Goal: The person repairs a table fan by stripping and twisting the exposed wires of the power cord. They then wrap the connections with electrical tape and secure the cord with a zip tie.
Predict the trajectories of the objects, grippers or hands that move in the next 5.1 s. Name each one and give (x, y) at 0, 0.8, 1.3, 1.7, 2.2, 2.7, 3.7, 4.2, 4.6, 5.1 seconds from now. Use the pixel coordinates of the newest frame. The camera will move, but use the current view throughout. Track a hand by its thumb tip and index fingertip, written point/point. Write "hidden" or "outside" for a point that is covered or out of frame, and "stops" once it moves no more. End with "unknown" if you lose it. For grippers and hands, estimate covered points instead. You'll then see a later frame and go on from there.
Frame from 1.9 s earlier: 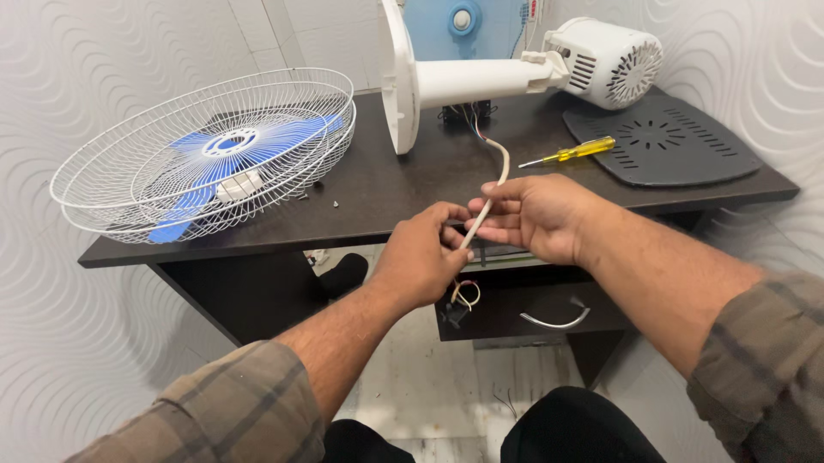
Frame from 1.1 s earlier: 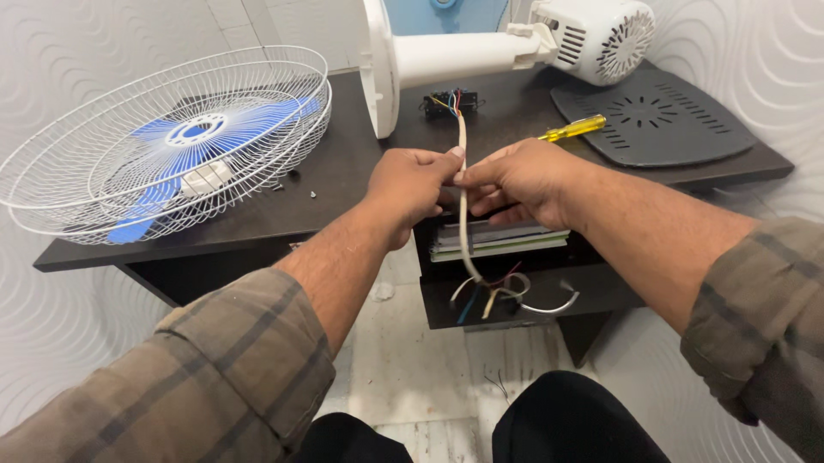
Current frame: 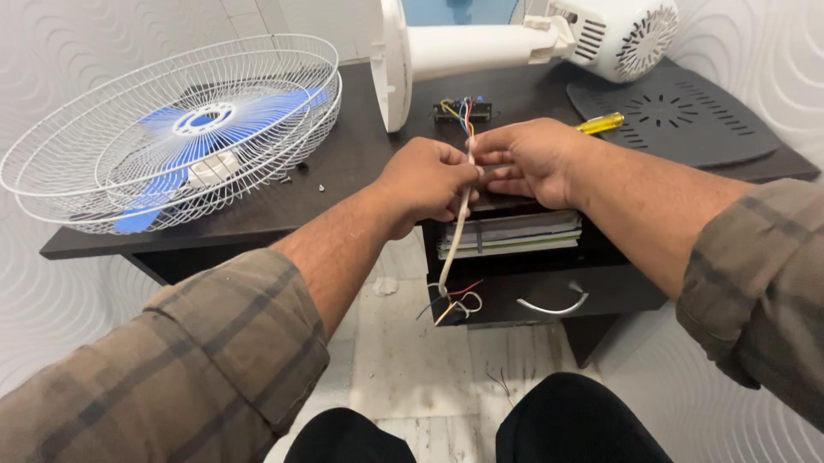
white-sleeved wiring harness with switch and capacitor: (462, 212) (452, 225) (469, 231) (468, 231) (469, 220) (470, 204) (469, 169) (482, 158) (452, 127) (434, 126)
left hand: (477, 169)/(478, 179) (480, 157)/(469, 174) (484, 160)/(471, 172) (477, 163)/(466, 172) (486, 148)/(484, 176) (490, 162)/(484, 187) (457, 140)/(457, 141) (478, 190)/(479, 184) (457, 145)/(463, 143) (436, 146)/(443, 151)
right hand: (476, 143)/(473, 151) (468, 140)/(479, 155) (469, 137)/(469, 142) (468, 139)/(466, 140) (481, 118)/(475, 142) (484, 123)/(477, 140) (469, 161)/(461, 154) (489, 126)/(489, 135) (489, 161)/(486, 163) (474, 202)/(479, 223)

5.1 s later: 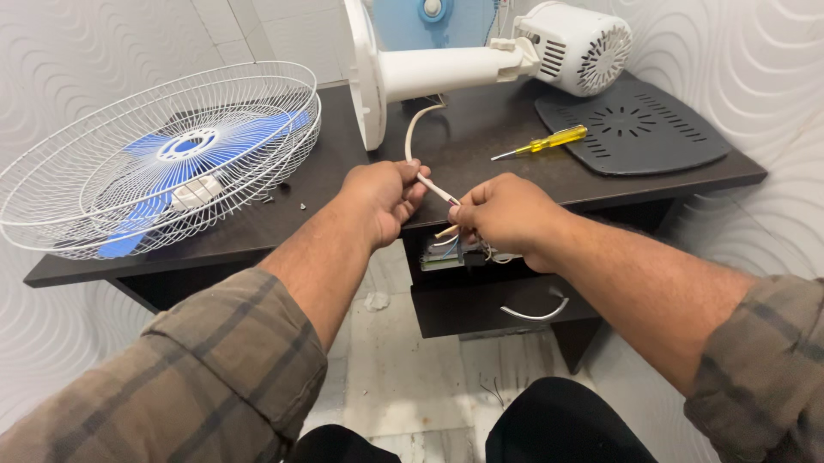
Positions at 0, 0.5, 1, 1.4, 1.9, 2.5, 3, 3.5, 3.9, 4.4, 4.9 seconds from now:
white-sleeved wiring harness with switch and capacitor: (408, 145) (405, 136) (400, 141) (399, 139) (396, 137) (400, 138) (390, 140) (404, 142) (419, 143) (403, 142) (399, 140)
left hand: (413, 164)/(419, 168) (429, 164)/(440, 174) (433, 175)/(437, 176) (436, 173)/(442, 180) (429, 164)/(432, 177) (436, 173)/(437, 183) (422, 170)/(432, 187) (427, 169)/(435, 181) (442, 160)/(441, 183) (432, 156)/(434, 177) (430, 154)/(435, 170)
right hand: (449, 214)/(455, 233) (442, 191)/(439, 218) (444, 189)/(454, 208) (447, 186)/(459, 205) (442, 195)/(455, 206) (447, 186)/(457, 204) (462, 181)/(453, 190) (464, 173)/(464, 179) (439, 208)/(464, 202) (454, 196)/(459, 210) (456, 187)/(457, 202)

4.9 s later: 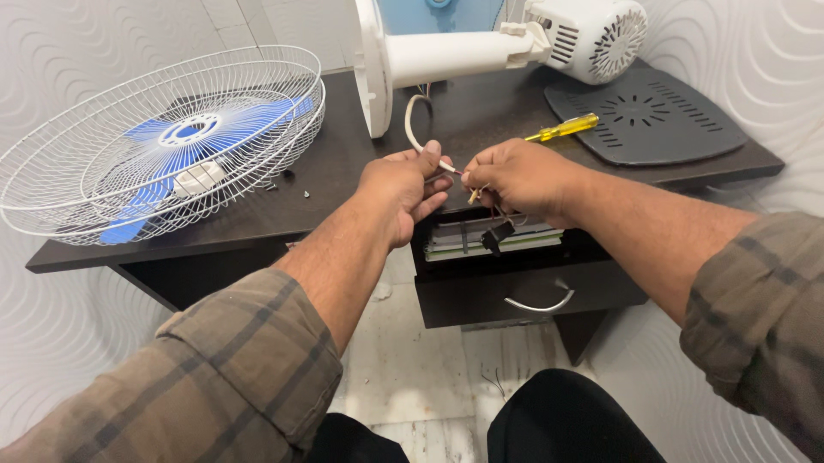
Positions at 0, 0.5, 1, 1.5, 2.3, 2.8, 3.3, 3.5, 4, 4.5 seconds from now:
white-sleeved wiring harness with switch and capacitor: (408, 129) (409, 130) (420, 134) (431, 146) (504, 229) (510, 191) (511, 197) (503, 193) (515, 175) (510, 197)
left hand: (439, 143)/(445, 160) (444, 151)/(448, 166) (454, 165)/(458, 170) (441, 177)/(452, 173) (447, 269)/(470, 265) (441, 187)/(450, 180) (431, 200)/(445, 164) (423, 200)/(424, 175) (421, 201)/(412, 158) (444, 224)/(415, 168)
right hand: (466, 179)/(466, 194) (468, 183)/(466, 195) (461, 192)/(463, 207) (456, 179)/(472, 203) (504, 140)/(496, 146) (542, 98)/(534, 101) (558, 110)/(559, 103) (558, 100)/(565, 88) (598, 98)/(624, 78) (585, 120)/(643, 99)

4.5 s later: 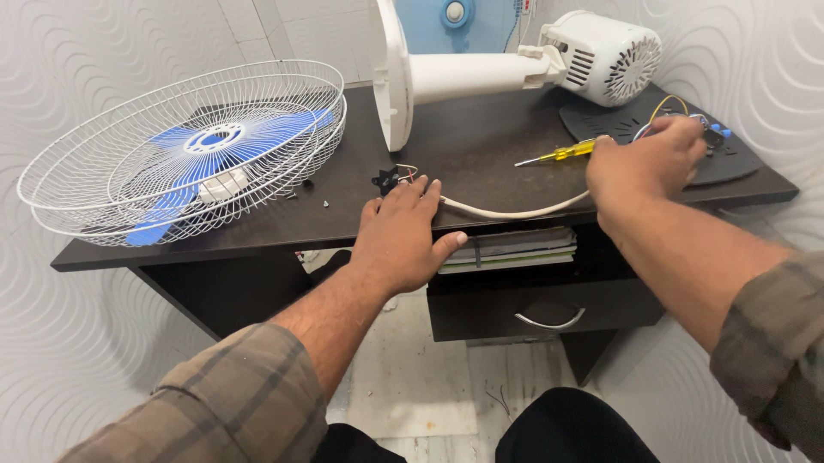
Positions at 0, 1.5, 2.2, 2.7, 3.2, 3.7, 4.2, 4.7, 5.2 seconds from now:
white-sleeved wiring harness with switch and capacitor: (525, 215) (583, 189) stops
left hand: (459, 240)/(432, 183) (413, 200)/(394, 176) (431, 197)/(417, 192) (430, 195)/(422, 197) (428, 191)/(427, 183) (426, 188)/(413, 180) (418, 190)/(409, 185) (437, 189)/(402, 153) (452, 203)/(453, 186)
right hand: (602, 141)/(662, 124) (484, 206)/(485, 198) (479, 204)/(473, 191) (481, 201)/(473, 188) (483, 211)/(477, 202) (479, 212)/(479, 207) (485, 208)/(476, 197) (488, 208)/(482, 198) (486, 204)/(483, 198)

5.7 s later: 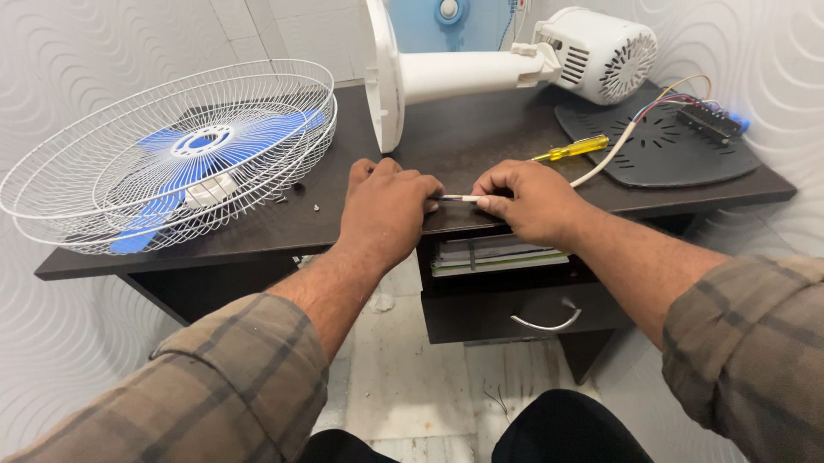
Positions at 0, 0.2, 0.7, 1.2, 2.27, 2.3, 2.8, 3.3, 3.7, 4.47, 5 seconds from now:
white-sleeved wiring harness with switch and capacitor: (573, 184) (573, 182) (535, 194) (522, 200) (513, 203) (513, 203) (510, 208) (499, 207) stops
left hand: (432, 203)/(436, 193) (426, 199)/(430, 204) (410, 200)/(415, 202) (445, 205)/(444, 183) (473, 215)/(474, 194) (474, 213)/(475, 196) (483, 214)/(472, 210) (464, 213)/(455, 210) (463, 216)/(454, 212) (474, 215)/(474, 216) (466, 214)/(463, 221)
right hand: (479, 206)/(480, 204) (477, 210)/(480, 205) (481, 212)/(483, 204) (592, 153)/(584, 142) (593, 175)/(591, 158) (592, 175)/(590, 158) (594, 173)/(584, 169) (593, 178)/(584, 174) stops

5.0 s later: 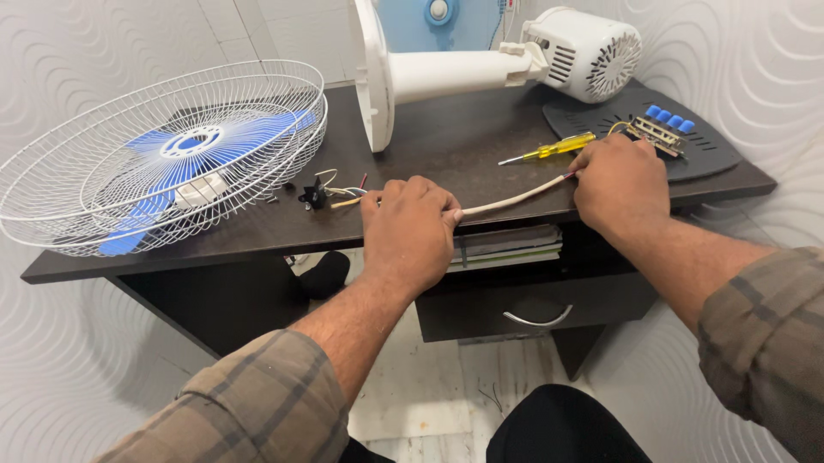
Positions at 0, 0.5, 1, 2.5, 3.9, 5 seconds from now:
left hand: (457, 214)/(454, 220) (446, 218)/(447, 214) (381, 218)/(365, 199) (374, 220)/(359, 204) (449, 224)/(444, 217) (442, 215)/(433, 221)
right hand: (581, 177)/(572, 175) (582, 177)/(576, 174) (582, 174)/(576, 170) (485, 209)/(491, 204) (570, 186)/(560, 183) (580, 185)/(567, 185)

